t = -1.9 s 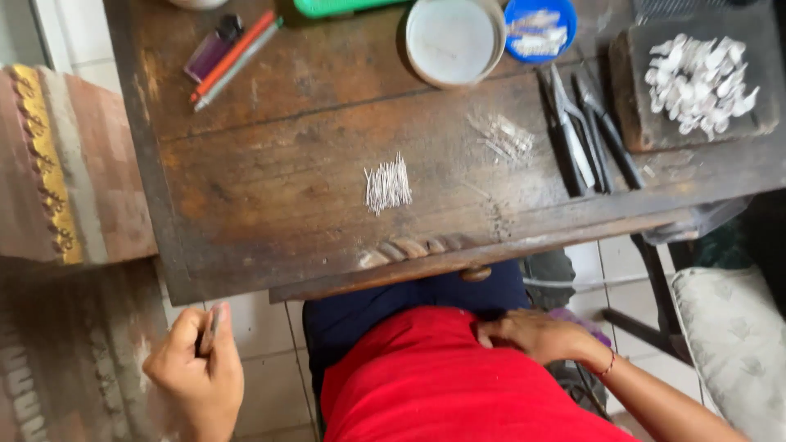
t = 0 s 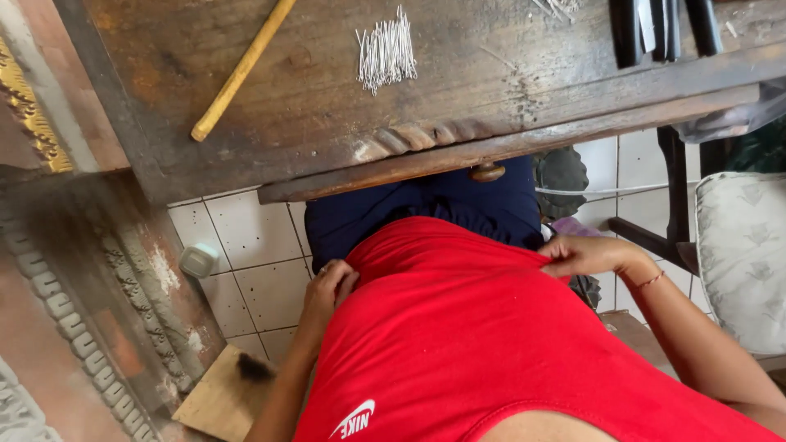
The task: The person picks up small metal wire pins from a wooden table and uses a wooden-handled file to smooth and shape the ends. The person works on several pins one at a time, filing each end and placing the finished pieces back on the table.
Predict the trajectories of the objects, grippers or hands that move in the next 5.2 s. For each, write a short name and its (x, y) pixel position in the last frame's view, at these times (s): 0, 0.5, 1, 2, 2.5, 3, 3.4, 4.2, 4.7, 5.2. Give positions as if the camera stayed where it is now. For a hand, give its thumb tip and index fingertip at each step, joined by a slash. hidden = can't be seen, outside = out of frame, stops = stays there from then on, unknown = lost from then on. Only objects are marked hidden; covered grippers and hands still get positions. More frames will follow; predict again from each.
left hand: (351, 275)/(349, 284) (326, 293)/(307, 305) (325, 263)/(325, 269) (363, 211)/(361, 216) (331, 330)/(337, 327) unknown
right hand: (530, 275)/(535, 286) (542, 248)/(571, 258) (577, 274)/(589, 277) (483, 213)/(482, 206) (529, 313)/(550, 312) (550, 312)/(530, 307) (536, 241)/(538, 246) (524, 220)/(497, 217) (495, 34)/(512, 22) outside

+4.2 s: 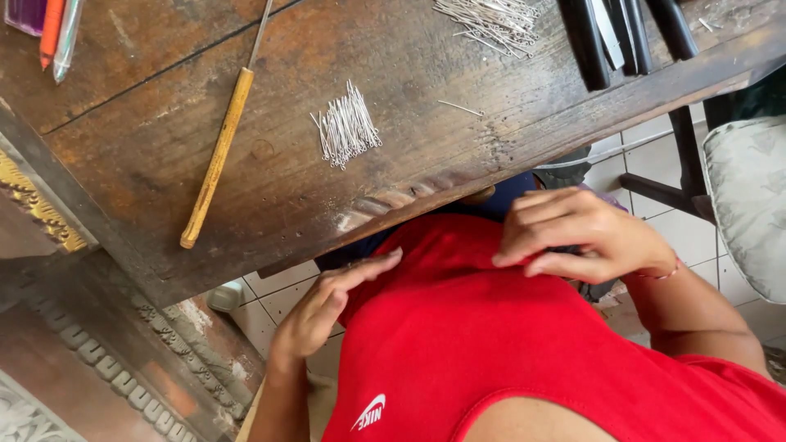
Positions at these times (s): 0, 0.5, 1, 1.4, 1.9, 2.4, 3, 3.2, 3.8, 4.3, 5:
small bunch of silver wire pins: hidden hidden hidden hidden (508, 60) (504, 82) (516, 86) (512, 110) (470, 120) (426, 162) (454, 175)
left hand: (339, 295)/(396, 263) (163, 152)/(167, 143) (155, 155)/(162, 144) (150, 158)/(159, 149) (167, 178)/(160, 164) (457, 124)/(423, 104) (484, 101)/(459, 63) (506, 136)/(515, 125) (473, 147)/(469, 146) (430, 168)/(435, 155) (455, 192)/(464, 168)
right hand: (518, 272)/(491, 266) (454, 84)/(469, 68) (509, 32)/(515, 31) (506, 46)/(519, 60) (525, 63)/(537, 72) (518, 83)/(532, 94) (527, 90)/(536, 100) (514, 111)/(525, 114) (477, 101)/(484, 108) (517, 88)/(503, 94) (450, 203)/(441, 136)

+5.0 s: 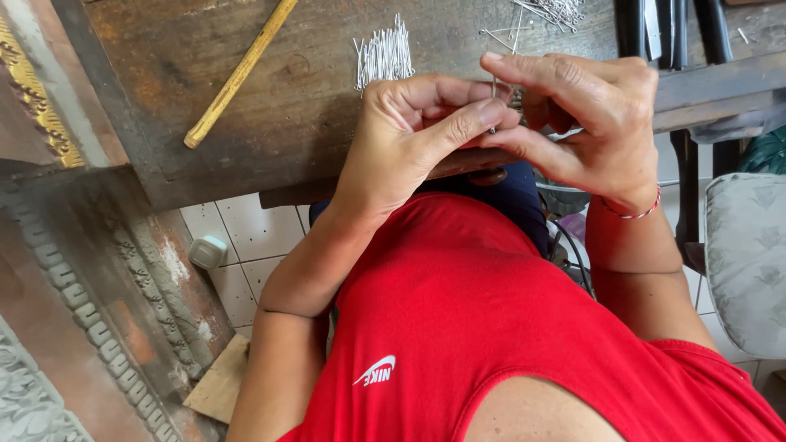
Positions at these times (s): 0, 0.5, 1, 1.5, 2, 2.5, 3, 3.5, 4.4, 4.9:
wooden-handled metal file: (268, 34) (268, 34) (268, 34) (286, 30) (487, 76) (534, 105) (509, 128) (523, 114) (506, 154) (493, 170)
small bunch of silver wire pins: (494, 103) (389, 126) (391, 142) (257, 90) (399, 172) (442, 139) (444, 146) (452, 158) (417, 150) (421, 157)
left hand: (495, 112)/(505, 99) (386, 131)/(399, 135) (378, 150)/(381, 156) (247, 93)/(253, 94) (387, 172)/(390, 166) (441, 158)/(448, 143) (444, 158)/(450, 144) (457, 170)/(451, 170) (417, 157)/(415, 151) (417, 161)/(418, 165)
right hand: (482, 135)/(488, 64) (420, 137)/(404, 80) (401, 128)/(406, 123) (403, 156)/(396, 147) (419, 127)/(374, 103) (458, 182)/(473, 95) (443, 175)/(445, 115) (466, 143)/(463, 148) (498, 189)/(494, 120) (487, 197)/(470, 156)

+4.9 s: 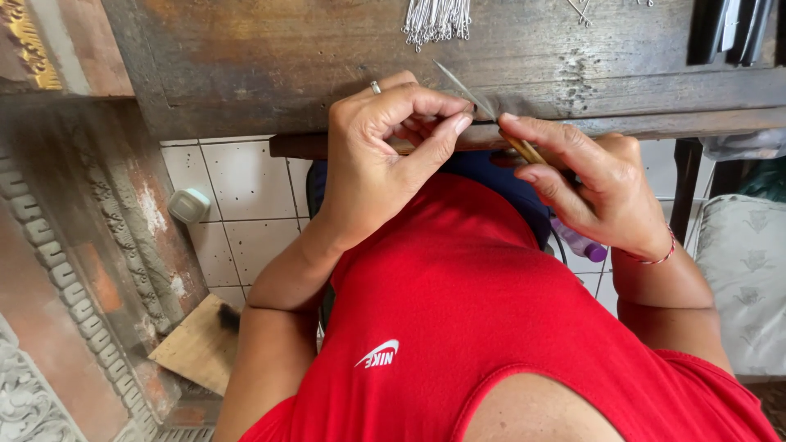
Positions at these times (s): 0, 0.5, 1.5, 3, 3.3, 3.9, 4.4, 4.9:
wooden-handled metal file: (523, 149) (515, 152) (538, 102) (482, 174) (476, 179) (455, 168) (459, 171) (487, 186)
small bunch of silver wire pins: (470, 112) (467, 116) (488, 145) (401, 146) (398, 132) (403, 133) (402, 131) (446, 210)
left hand: (465, 116)/(465, 120) (462, 119)/(461, 124) (486, 156)/(479, 153) (395, 151)/(400, 148) (393, 140)/(402, 138) (397, 137)/(403, 139) (398, 137)/(404, 138) (441, 217)/(440, 218)
right hand: (522, 172)/(512, 124) (521, 169)/(515, 125) (496, 133)/(504, 138) (487, 191)/(484, 155) (479, 187)/(473, 159) (465, 170)/(445, 150) (468, 180)/(452, 155) (447, 211)/(449, 197)

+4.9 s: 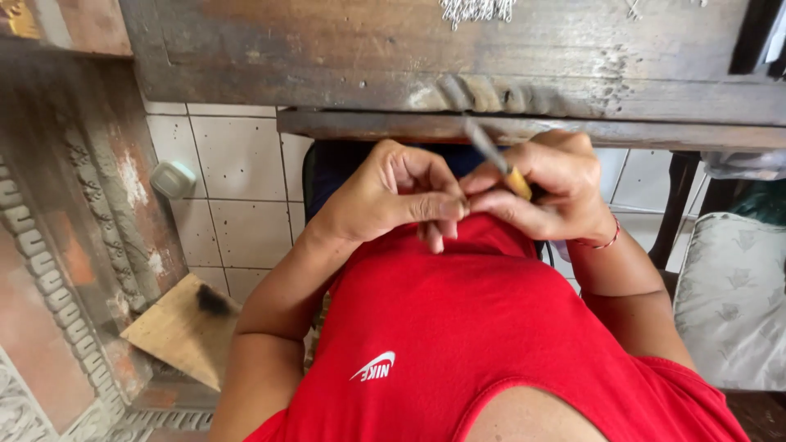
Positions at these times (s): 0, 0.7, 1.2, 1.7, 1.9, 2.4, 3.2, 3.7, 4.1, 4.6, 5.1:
wooden-handled metal file: (516, 180) (486, 126) (486, 170) (483, 175) (485, 163) (492, 167) (476, 151) (493, 146) (499, 164) (465, 150) (670, 97)
small bunch of silver wire pins: (464, 203) (443, 146) (433, 140) (428, 144) (423, 127) (418, 117) (421, 114) (422, 121) (413, 111) (413, 113) outside
left hand: (459, 210)/(456, 211) (441, 149)/(440, 146) (424, 150)/(427, 153) (422, 147)/(422, 154) (418, 134)/(421, 139) (414, 126)/(419, 129) (416, 122)/(423, 128) (419, 129)/(418, 130) (410, 117)/(415, 119) (431, 129)/(414, 119) outside
right hand: (467, 204)/(469, 190) (455, 151)/(457, 128) (491, 193)/(476, 153) (489, 193)/(472, 162) (486, 181)/(474, 146) (489, 181)/(485, 149) (472, 165)/(463, 130) (485, 161)/(479, 124) (496, 172)/(487, 140) (480, 165)/(454, 132) (629, 102)/(649, 87)

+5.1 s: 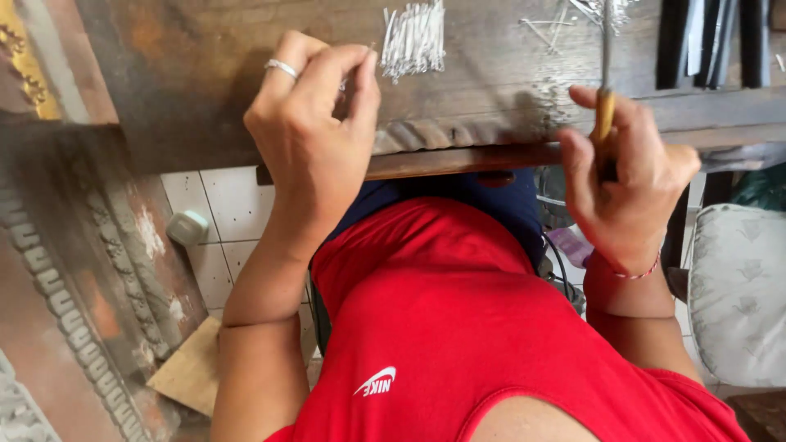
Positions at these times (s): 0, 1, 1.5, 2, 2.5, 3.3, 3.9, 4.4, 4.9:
wooden-handled metal file: (603, 117) (615, 61) (611, 59) (558, 92) (554, 139) (568, 97) (547, 145) hidden hidden
small bunch of silver wire pins: (540, 34) (569, 72) (471, 115) (469, 120) (522, 143) (518, 98) (518, 128) (463, 143) (432, 144)
left hand: (362, 56)/(365, 66) (500, 112)/(496, 96) (458, 117)/(468, 119) (447, 129)/(455, 123) (504, 159)/(510, 151) (502, 114)/(509, 107) (509, 125)/(522, 124) (477, 133)/(486, 139) (448, 130)/(462, 129)
right hand: (567, 124)/(583, 109) (576, 92)/(605, 106) (561, 79)/(577, 70) (545, 109)/(574, 113) (521, 150)/(534, 144) (531, 118)/(547, 126) (512, 158)/(508, 111) unknown

